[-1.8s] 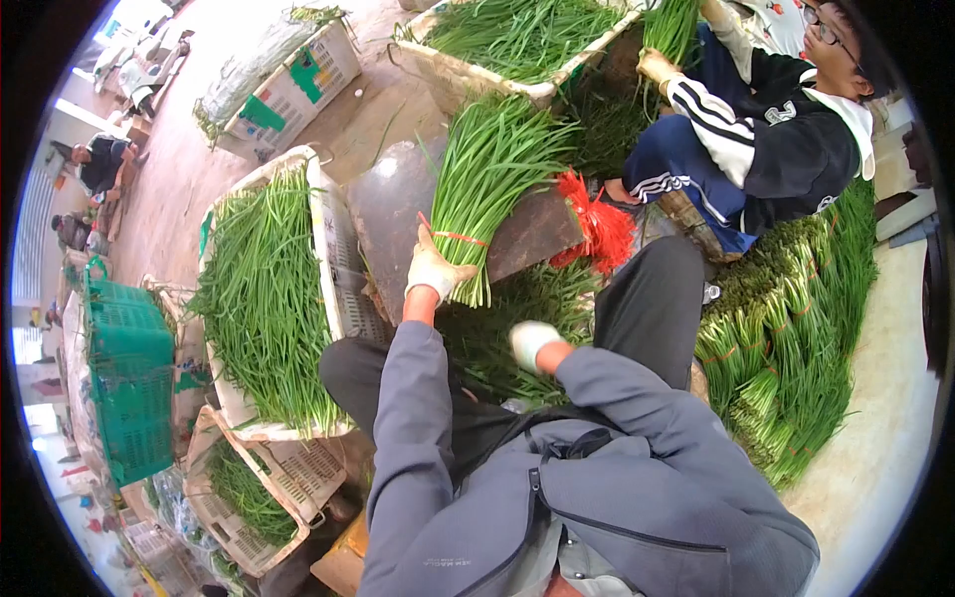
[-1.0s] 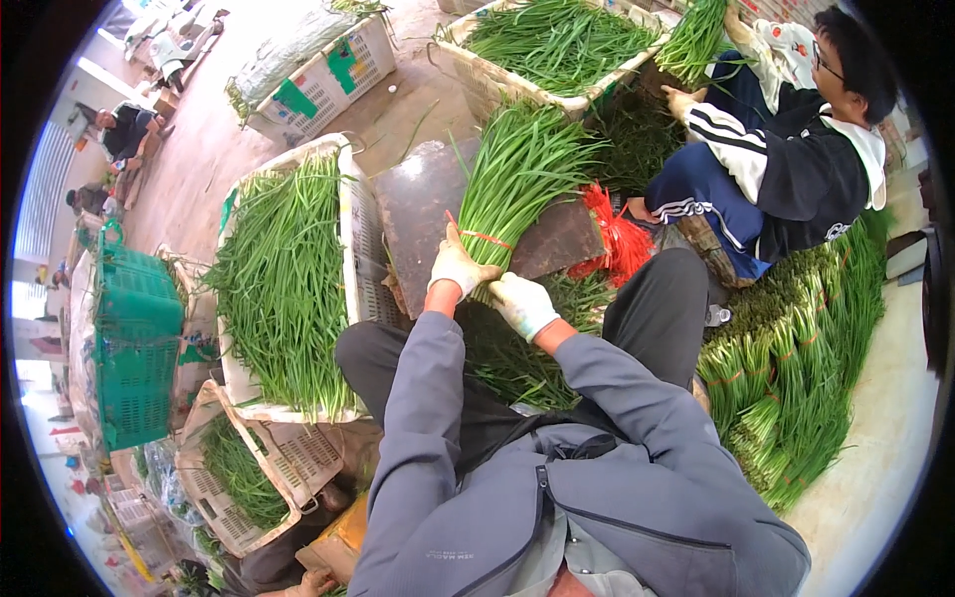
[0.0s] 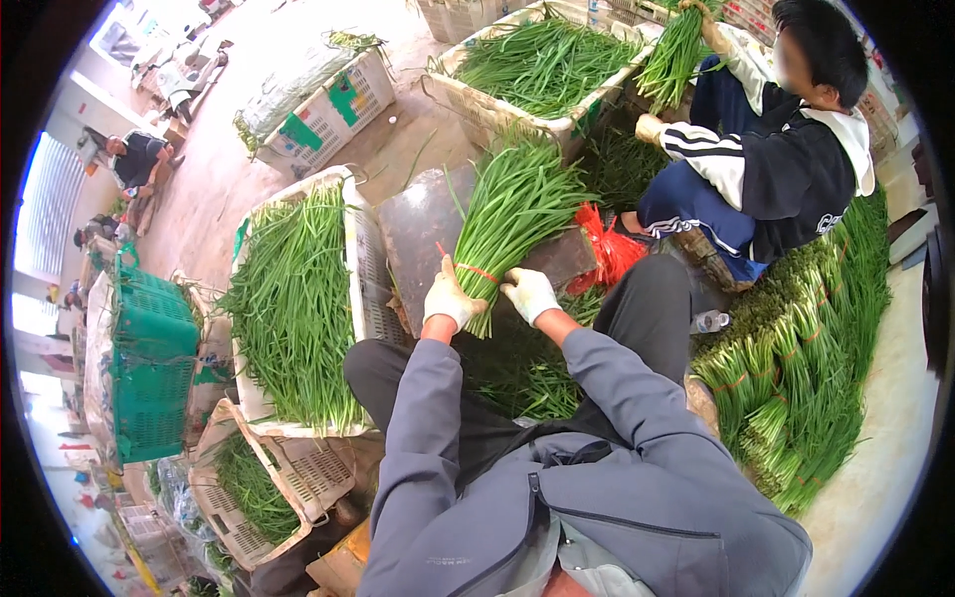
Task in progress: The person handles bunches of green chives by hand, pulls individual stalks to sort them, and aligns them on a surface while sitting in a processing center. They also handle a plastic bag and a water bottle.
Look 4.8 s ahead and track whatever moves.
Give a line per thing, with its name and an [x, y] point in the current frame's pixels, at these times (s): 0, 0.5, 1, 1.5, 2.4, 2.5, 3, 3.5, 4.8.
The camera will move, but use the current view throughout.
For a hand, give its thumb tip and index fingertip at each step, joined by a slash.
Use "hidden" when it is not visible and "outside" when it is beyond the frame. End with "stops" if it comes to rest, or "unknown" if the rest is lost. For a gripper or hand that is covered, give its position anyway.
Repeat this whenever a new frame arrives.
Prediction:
chive bunch tied with red band: [504, 224] [511, 220] [514, 227] [528, 223] [537, 222] [542, 217] [498, 222] [487, 188] [814, 423]
left hand: [484, 306]/[443, 257] [497, 305]/[461, 285] [482, 292]/[475, 287] [490, 299]/[475, 277] [523, 306]/[486, 272] [521, 300]/[487, 271] [497, 291]/[477, 285] [480, 316]/[473, 298] [424, 213]/[387, 177]
right hand: [502, 285]/[507, 277] [514, 280]/[520, 278] [492, 280]/[499, 276] [483, 266]/[486, 252] [465, 243]/[467, 258] [467, 233]/[468, 245] [516, 206]/[525, 213] [489, 291]/[467, 270] [787, 435]/[813, 430]

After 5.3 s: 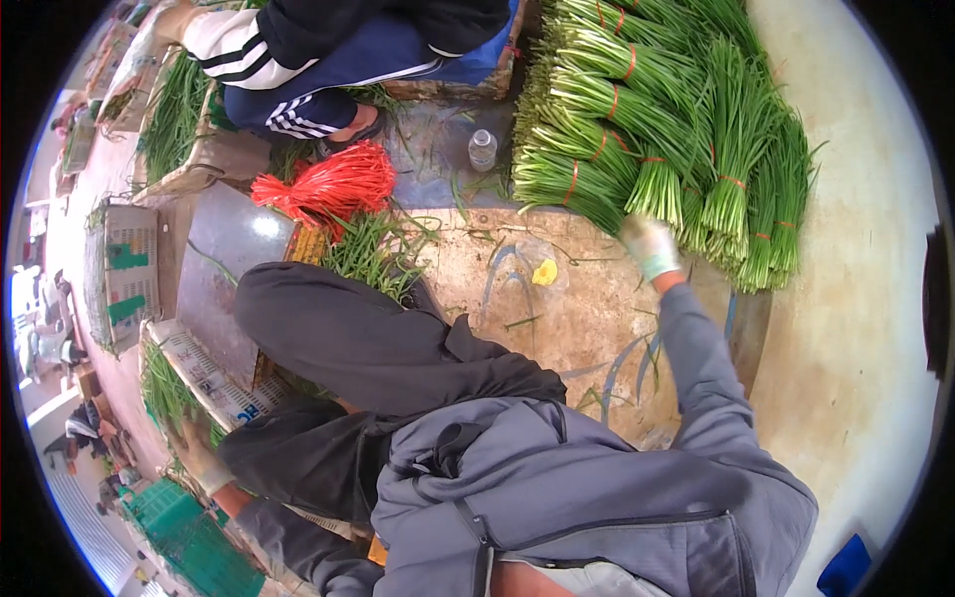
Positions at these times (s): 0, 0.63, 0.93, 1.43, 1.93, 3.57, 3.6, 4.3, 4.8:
clear plastic bag with yellow food: [540, 270] [540, 270] [542, 259] [213, 431] [185, 549] [213, 488] [224, 475] [538, 254] [535, 261]
left hand: [180, 420]/[166, 413] [214, 389]/[197, 381] [229, 413]/[205, 412] [249, 417]/[242, 374] [260, 481]/[251, 468] [291, 454]/[285, 429] [290, 440]/[285, 416] [459, 347]/[472, 314] [258, 444]/[238, 433]
right hand: [627, 234]/[629, 220] [548, 270]/[545, 253] [557, 257]/[561, 235] [310, 390]/[257, 351] [266, 529]/[210, 487] [306, 476]/[269, 443] [314, 458]/[280, 425] [549, 250]/[558, 238] [548, 260]/[556, 241]

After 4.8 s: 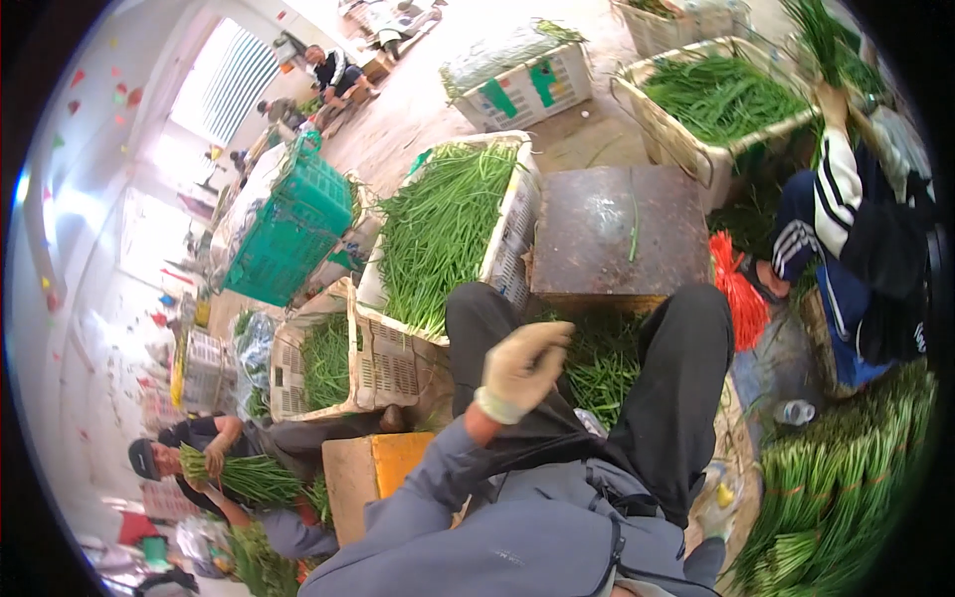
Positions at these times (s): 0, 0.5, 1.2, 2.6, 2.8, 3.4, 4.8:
untied bunch of green chives: hidden hidden [486, 192] [439, 182] [455, 202] [475, 229] [565, 230]
left hand: [557, 350]/[565, 328] [455, 260]/[443, 245] [502, 195]/[474, 180] [440, 218]/[492, 189] [441, 233]/[470, 192] [472, 226]/[486, 199] [568, 231]/[580, 223]
right hand: [716, 494]/[732, 492] [794, 377]/[798, 378] [684, 240]/[686, 233] [470, 156]/[478, 132] [472, 214]/[476, 170] [572, 280]/[544, 223] [588, 288]/[590, 244]

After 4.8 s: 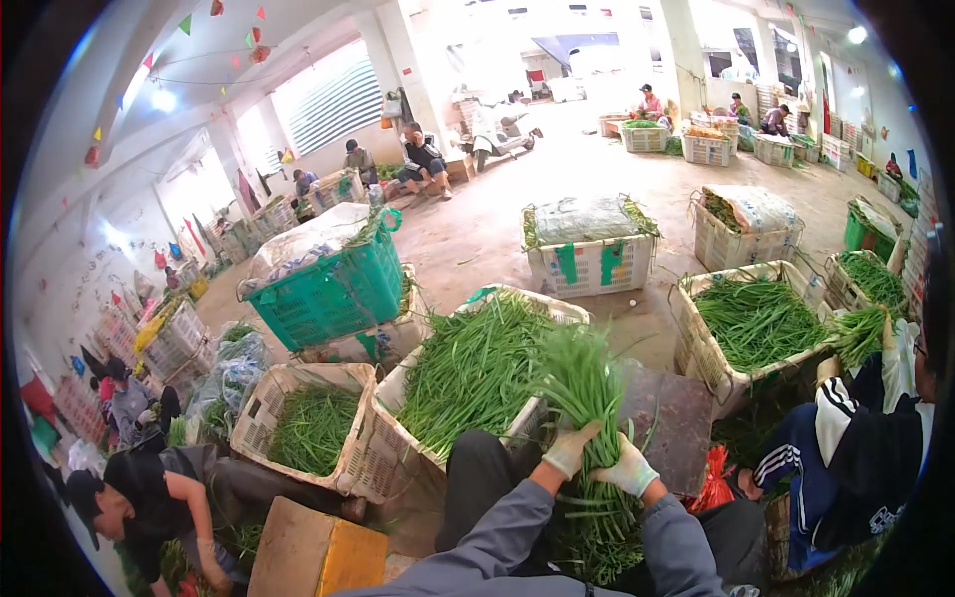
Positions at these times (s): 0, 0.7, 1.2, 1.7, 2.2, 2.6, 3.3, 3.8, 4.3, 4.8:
untied bunch of green chives: [589, 418] [621, 407] [528, 343] [503, 352] [481, 355] [491, 354] [475, 357] [483, 365] [501, 363] [487, 367]
left hand: [592, 420]/[602, 415] [617, 453]/[623, 433] [550, 348]/[545, 338] [515, 328]/[501, 322] [488, 328]/[481, 325] [508, 342]/[502, 339] [466, 321]/[468, 323] [488, 339]/[486, 342] [451, 331]/[467, 326] [470, 339]/[477, 341]
right hand: [592, 472]/[605, 435] [627, 419]/[616, 416] [596, 467]/[603, 429] [589, 443]/[591, 424] [589, 442]/[592, 440] [584, 411]/[589, 408] [573, 424]/[583, 424] [576, 411]/[576, 414] [565, 434]/[578, 397] [562, 421]/[569, 407]

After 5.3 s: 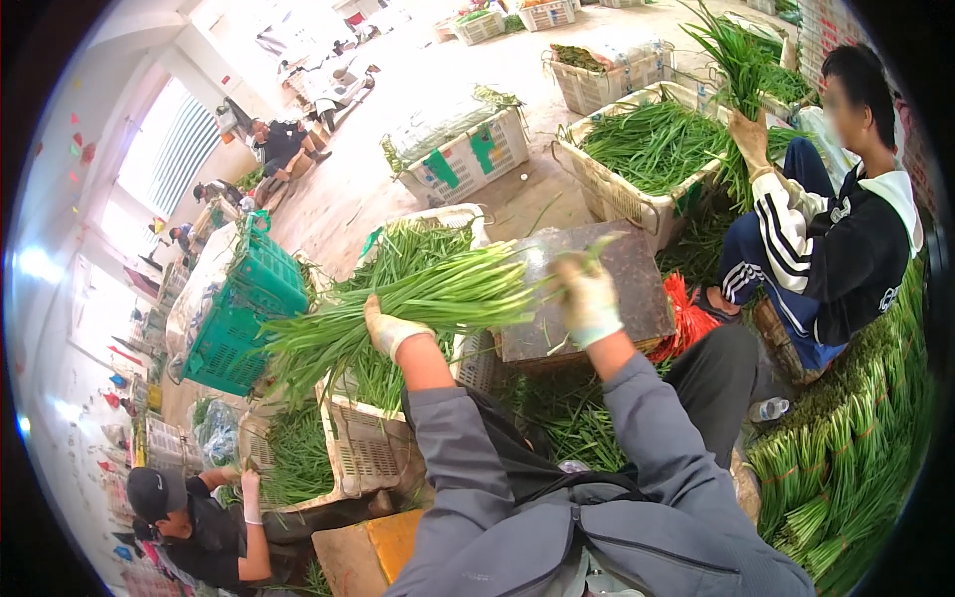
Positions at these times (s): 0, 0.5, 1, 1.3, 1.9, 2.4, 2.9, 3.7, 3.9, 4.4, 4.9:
untied bunch of green chives: [403, 306] [390, 307] [428, 286] [438, 285] [410, 291] [431, 327] [414, 316] [441, 320] [440, 308] [438, 311] [432, 306]
left hand: [368, 291]/[380, 288] [372, 285]/[382, 280] [370, 290]/[387, 270] [385, 296]/[403, 278] [355, 311]/[370, 290] [368, 303]/[391, 275] [380, 304]/[386, 269] [398, 297]/[401, 275] [400, 290]/[404, 266] [407, 292]/[411, 267] [407, 298]/[405, 270]
right hand: [558, 261]/[558, 261] [489, 300]/[489, 285] [484, 325]/[480, 301] [494, 313]/[487, 306] [620, 309]/[613, 309] [521, 306]/[512, 300] [508, 348]/[503, 336] [578, 398]/[578, 392] [574, 378]/[571, 370] [550, 379]/[555, 375] [490, 344]/[492, 333]

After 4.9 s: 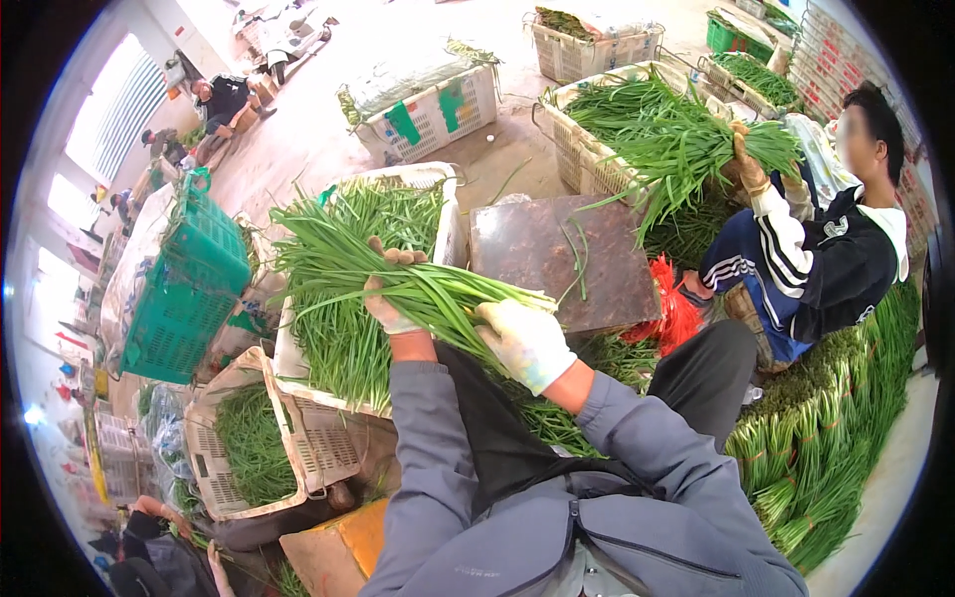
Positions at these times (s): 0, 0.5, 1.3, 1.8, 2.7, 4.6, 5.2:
untied bunch of green chives: [410, 284] [398, 279] [408, 294] [407, 297] [409, 324] [404, 293] [407, 282]
left hand: [378, 273]/[376, 238] [376, 276]/[378, 236] [358, 282]/[364, 242] [349, 283]/[355, 244] [351, 295]/[363, 243] [343, 281]/[352, 267] [348, 283]/[366, 262]
right hand: [483, 330]/[484, 318] [494, 316]/[492, 310] [541, 316]/[541, 296] [542, 335]/[555, 293] [540, 340]/[537, 338] [546, 343]/[539, 331] [499, 332]/[500, 303]

